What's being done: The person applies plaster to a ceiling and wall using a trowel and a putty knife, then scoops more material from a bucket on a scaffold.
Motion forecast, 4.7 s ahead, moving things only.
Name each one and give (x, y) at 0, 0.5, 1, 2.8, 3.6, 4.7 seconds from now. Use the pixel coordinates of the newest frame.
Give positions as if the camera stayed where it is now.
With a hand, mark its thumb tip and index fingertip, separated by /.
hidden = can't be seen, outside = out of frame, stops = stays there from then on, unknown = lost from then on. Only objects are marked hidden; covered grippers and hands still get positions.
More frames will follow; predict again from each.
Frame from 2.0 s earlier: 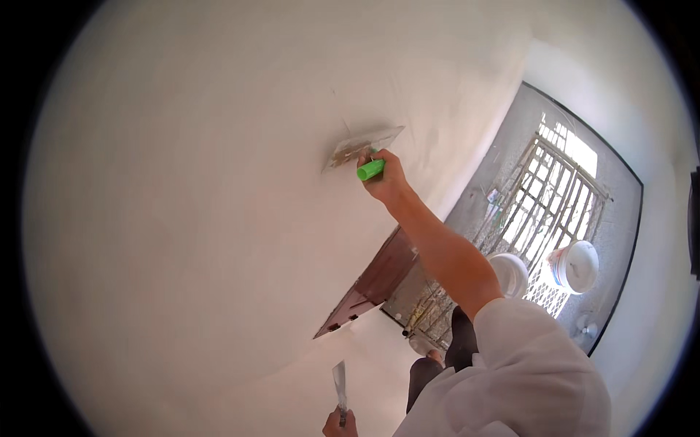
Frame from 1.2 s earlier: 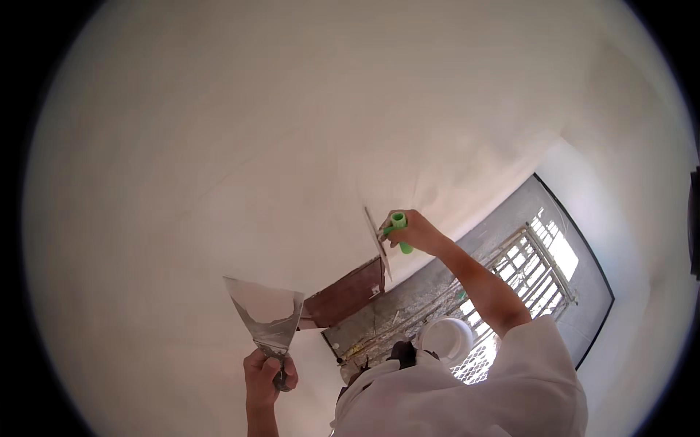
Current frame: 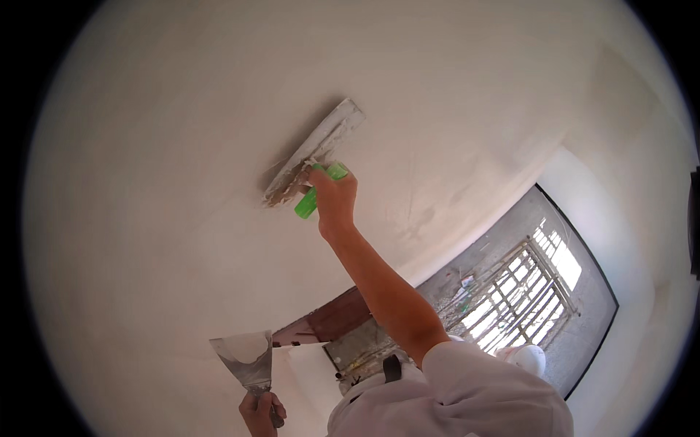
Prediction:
green-handled plastering trowel: (314, 158) (333, 339) (401, 167) (431, 182) (331, 224) (354, 278)
wide metal putty knife: (249, 368) (277, 358) (285, 381) (266, 365) (275, 357) (275, 350)
left hand: (267, 395)/(269, 398) (273, 395)/(296, 394) (297, 407)/(305, 411) (274, 383)/(281, 387) (285, 375)/(293, 378) (286, 362)/(291, 368)
right hand: (312, 174)/(312, 169) (349, 333)/(339, 329) (406, 175)/(403, 169) (431, 185)/(433, 180) (342, 234)/(340, 226) (356, 283)/(355, 279)

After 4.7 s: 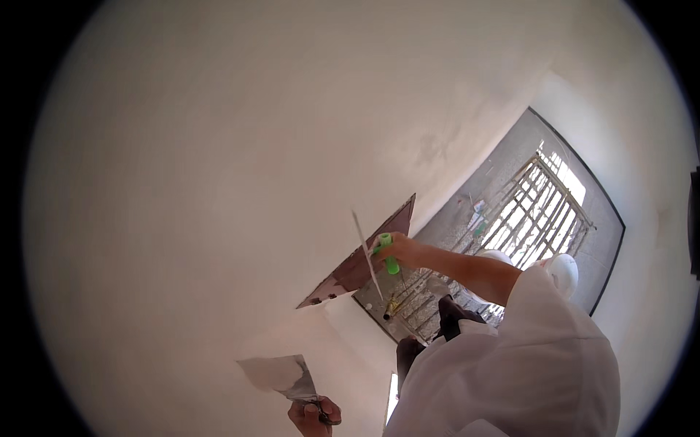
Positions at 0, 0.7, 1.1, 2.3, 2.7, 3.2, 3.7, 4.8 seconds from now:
green-handled plastering trowel: (374, 253) (385, 154) (222, 201) (396, 186) (401, 113) (303, 174) (353, 99) (283, 325)
wide metal putty knife: (289, 381) (311, 375) (306, 369) (333, 370) (341, 360) (336, 372) (341, 402) (304, 413)
left hand: (307, 395)/(315, 399) (334, 394)/(346, 401) (335, 394)/(343, 398) (371, 394)/(377, 404) (368, 381)/(372, 386) (362, 399)/(373, 397) (378, 422)/(390, 423) (331, 431)/(337, 431)
right hand: (378, 261)/(375, 255) (383, 167)/(383, 160) (251, 216)/(253, 204) (400, 188)/(398, 185) (405, 127)/(405, 125) (336, 170)/(333, 161) (370, 112)/(372, 105) (279, 323)/(282, 317)

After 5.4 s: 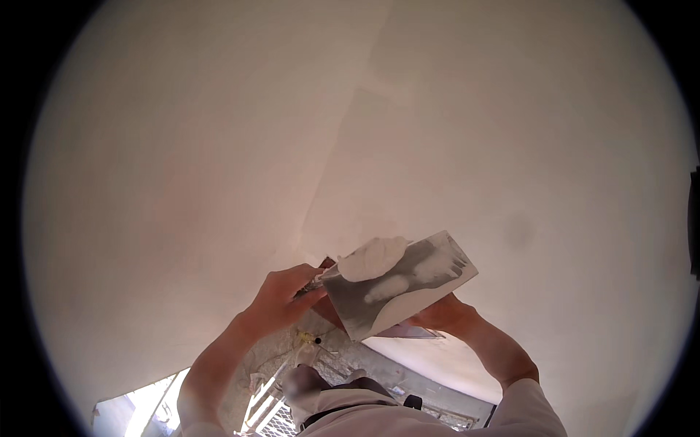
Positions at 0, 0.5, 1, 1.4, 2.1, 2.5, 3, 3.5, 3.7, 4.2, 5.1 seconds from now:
green-handled plastering trowel: (399, 285) (403, 229) (386, 212) (418, 177) (523, 75) (509, 216) (555, 102) (581, 49) (582, 69) (578, 81) (500, 110)
wide metal putty knife: (334, 273) (299, 273) (330, 312) (331, 295) (318, 285) (410, 308) (433, 242) (427, 309) (425, 309) (437, 320) (472, 323)
left hand: (321, 288)/(313, 282) (255, 297)/(255, 286) (285, 329)/(289, 320) (282, 315)/(284, 304) (269, 307)/(269, 311) (378, 354)/(378, 357) (423, 298)/(421, 301) (413, 342)/(411, 353) (407, 346)/(409, 351) (424, 366)/(426, 368) (470, 391)/(469, 396)
right hand: (390, 314)/(380, 290) (384, 243)/(389, 229) (370, 230)/(375, 226) (397, 196)/(402, 198) (502, 80)/(508, 84) (531, 222)/(530, 222) (578, 124)/(581, 112) (602, 66)/(600, 59) (605, 80)/(603, 73) (595, 99)/(595, 93) (509, 132)/(513, 124)

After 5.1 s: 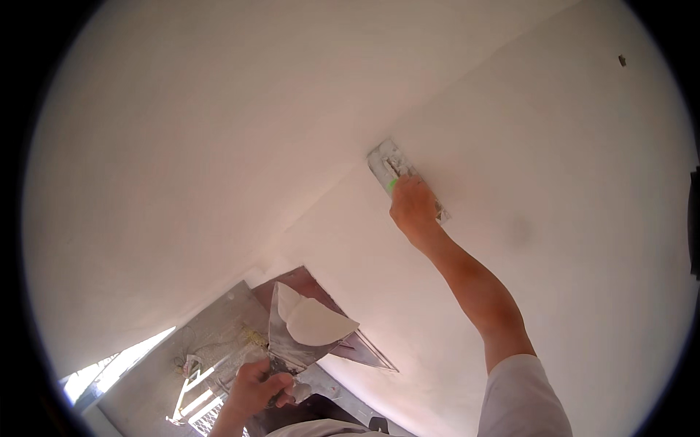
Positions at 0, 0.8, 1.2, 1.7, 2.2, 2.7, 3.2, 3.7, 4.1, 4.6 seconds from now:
green-handled plastering trowel: (399, 177) (341, 275) (458, 340) (615, 172) (574, 151) (563, 187) (681, 211) (651, 248) (607, 263) (494, 98)
wide metal putty knife: (302, 333) (303, 343) (418, 357) (421, 322) (389, 305) (432, 311) outside outside (331, 386) (201, 245)
left hand: (288, 380)/(289, 385) (292, 375)/(292, 387) (389, 385)/(379, 397) (404, 353)/(393, 369) (373, 322)/(371, 336) (413, 336)/(406, 351) outside outside (302, 407)/(294, 415) (170, 273)/(167, 283)
right hand: (404, 198)/(408, 191) (349, 272)/(354, 270) (469, 343)/(460, 326) (620, 196)/(625, 187) (584, 170)/(585, 162) (581, 198)/(580, 190) (684, 238)/(687, 225) (647, 272)/(654, 260) (608, 289)/(619, 280) (517, 115)/(527, 108)

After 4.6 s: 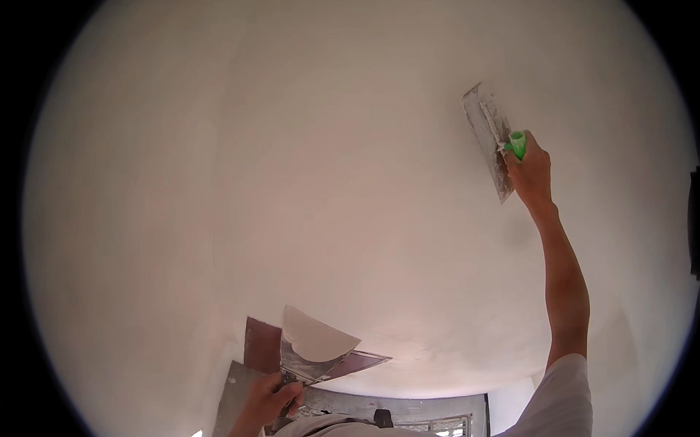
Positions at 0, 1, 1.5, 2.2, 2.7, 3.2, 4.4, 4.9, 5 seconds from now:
green-handled plastering trowel: (492, 142) (407, 297) (448, 342) (559, 307) (558, 261) (409, 244) (562, 290) (451, 313) (432, 319)
wide metal putty knife: (311, 350) (421, 417) (421, 406) (421, 356) (402, 382) (400, 382) (454, 364) (427, 371) (423, 369)
left hand: (301, 389)/(302, 399) outside (419, 434)/outside (417, 386)/(414, 395) (409, 411)/(402, 418) (406, 415)/(397, 422) (455, 384)/(450, 392) (434, 395)/(427, 405) (430, 395)/(421, 406)
right hand: (513, 154)/(516, 145) (410, 303)/(410, 303) (455, 344)/(448, 339) (557, 311)/(555, 309) (554, 273)/(553, 271) (408, 262)/(410, 256) (562, 302)/(564, 300) (449, 327)/(455, 323) (434, 333)/(438, 325)

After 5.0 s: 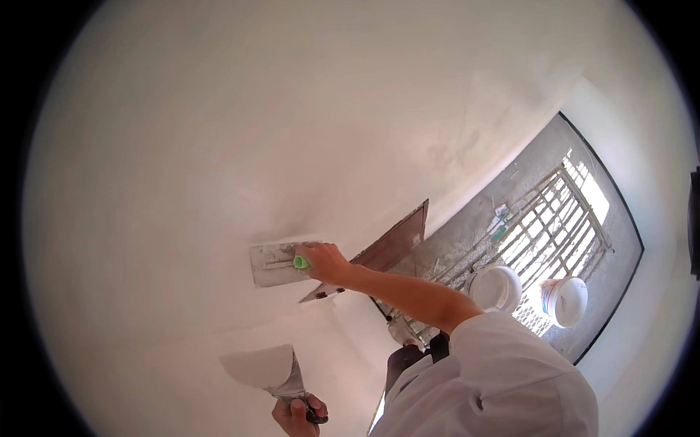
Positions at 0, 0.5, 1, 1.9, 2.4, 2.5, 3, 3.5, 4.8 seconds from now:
green-handled plastering trowel: (287, 263) (391, 279) (432, 164) (419, 203) (428, 161) (431, 153) (424, 30) (454, 187) (449, 98)
wide metal putty knife: (273, 375) (302, 348) (300, 386) (295, 375) (292, 342) (290, 337) (300, 319) (327, 287) (348, 287)
left hand: (300, 396)/(306, 404) (319, 372)/(330, 378) (321, 403)/(326, 407) (316, 396)/(321, 404) (319, 375)/(326, 385) (314, 370)/(321, 381) (323, 353)/(324, 364) (354, 334)/(349, 341) (365, 320)/(362, 335)
right hand: (310, 266)/(304, 257) (404, 281)/(398, 275) (434, 175)/(434, 168) (415, 208)/(417, 200) (428, 168)/(429, 163) (432, 160)/(433, 154) (426, 52)/(424, 50) (454, 186)/(455, 185) (449, 106)/(446, 106)

